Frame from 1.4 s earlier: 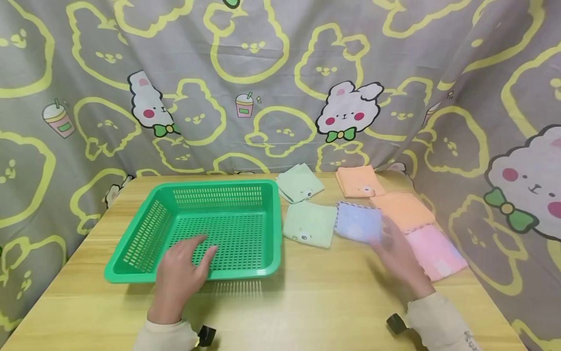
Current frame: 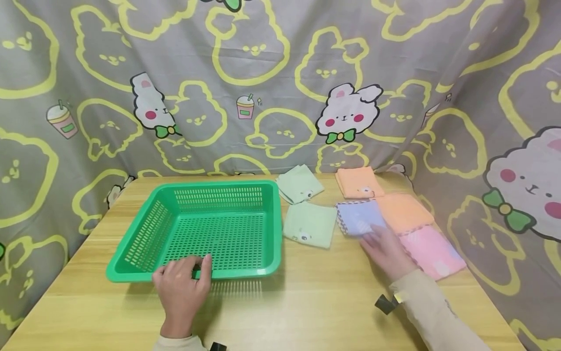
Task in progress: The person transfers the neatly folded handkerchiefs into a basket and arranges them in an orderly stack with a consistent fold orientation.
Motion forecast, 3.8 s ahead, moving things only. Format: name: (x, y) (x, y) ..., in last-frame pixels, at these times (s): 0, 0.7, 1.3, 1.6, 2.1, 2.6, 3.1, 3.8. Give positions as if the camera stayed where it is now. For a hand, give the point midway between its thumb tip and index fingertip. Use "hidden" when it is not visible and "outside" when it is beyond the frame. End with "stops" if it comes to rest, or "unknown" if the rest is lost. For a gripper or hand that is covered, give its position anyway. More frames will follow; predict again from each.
blue handkerchief with checkered trim: (360, 218) (363, 213) (362, 214) (363, 213) (362, 212) (362, 210) (363, 209) (366, 204)
right hand: (366, 236) (366, 230) (358, 231) (357, 233) (357, 230) (355, 225) (359, 226) (363, 218)

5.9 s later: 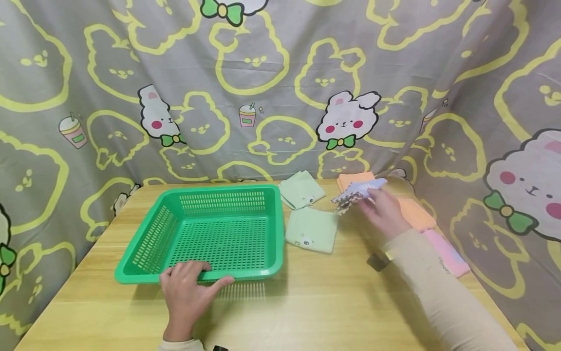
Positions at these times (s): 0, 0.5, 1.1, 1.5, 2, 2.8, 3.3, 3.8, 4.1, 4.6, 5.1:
blue handkerchief with checkered trim: (359, 192) (354, 188) (346, 188) (339, 188) (332, 187) (324, 188) (318, 189) (315, 188) (313, 188) (308, 187) (303, 187)
right hand: (359, 200) (360, 187) (356, 182) (351, 183) (343, 184) (334, 184) (330, 184) (326, 182) (324, 181) (318, 182) (314, 181)

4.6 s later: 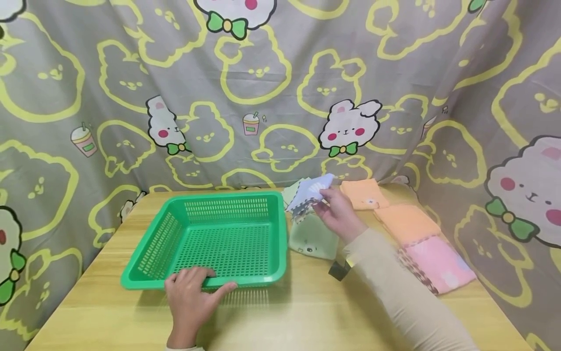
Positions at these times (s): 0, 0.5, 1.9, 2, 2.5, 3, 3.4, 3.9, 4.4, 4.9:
blue handkerchief with checkered trim: (310, 193) (305, 193) (295, 195) (294, 195) (289, 197) (284, 200) (280, 201) (274, 205) (268, 207) (261, 212)
right hand: (320, 188) (316, 187) (305, 188) (304, 188) (298, 191) (292, 193) (292, 192) (286, 193) (278, 193) (270, 197)

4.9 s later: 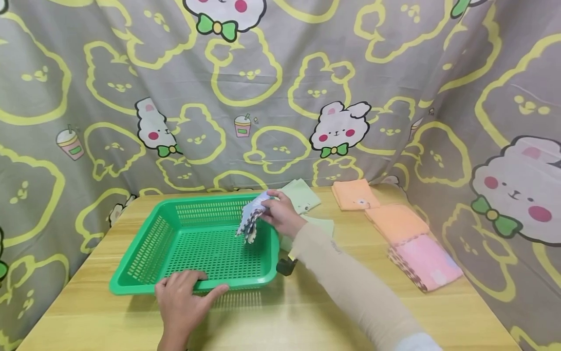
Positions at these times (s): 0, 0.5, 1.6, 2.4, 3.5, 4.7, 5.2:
blue handkerchief with checkered trim: (253, 214) (246, 213) (233, 216) (225, 223) (237, 238) stops
right hand: (262, 199) (256, 198) (237, 207) (225, 219) (232, 224) (238, 219) (238, 219)

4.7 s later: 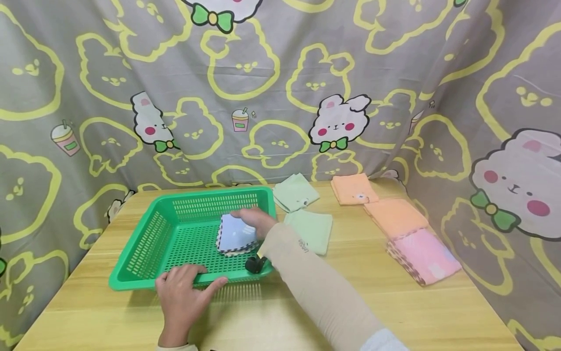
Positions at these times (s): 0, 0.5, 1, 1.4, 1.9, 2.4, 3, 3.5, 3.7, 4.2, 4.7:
right hand: (236, 215) (236, 215) (240, 212) (241, 211) (237, 212) (239, 207) (247, 195) (269, 181) (281, 181) (304, 187) (319, 197)

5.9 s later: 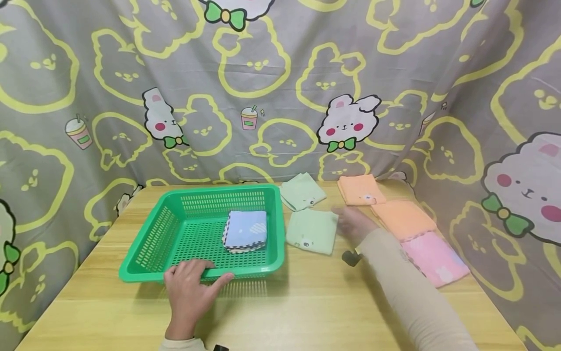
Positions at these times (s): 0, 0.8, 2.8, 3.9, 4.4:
light green folded handkerchief: (312, 232) (320, 226) (331, 216) (332, 209) (335, 206)
right hand: (333, 214) (342, 217) (340, 216) (343, 211) (344, 209)

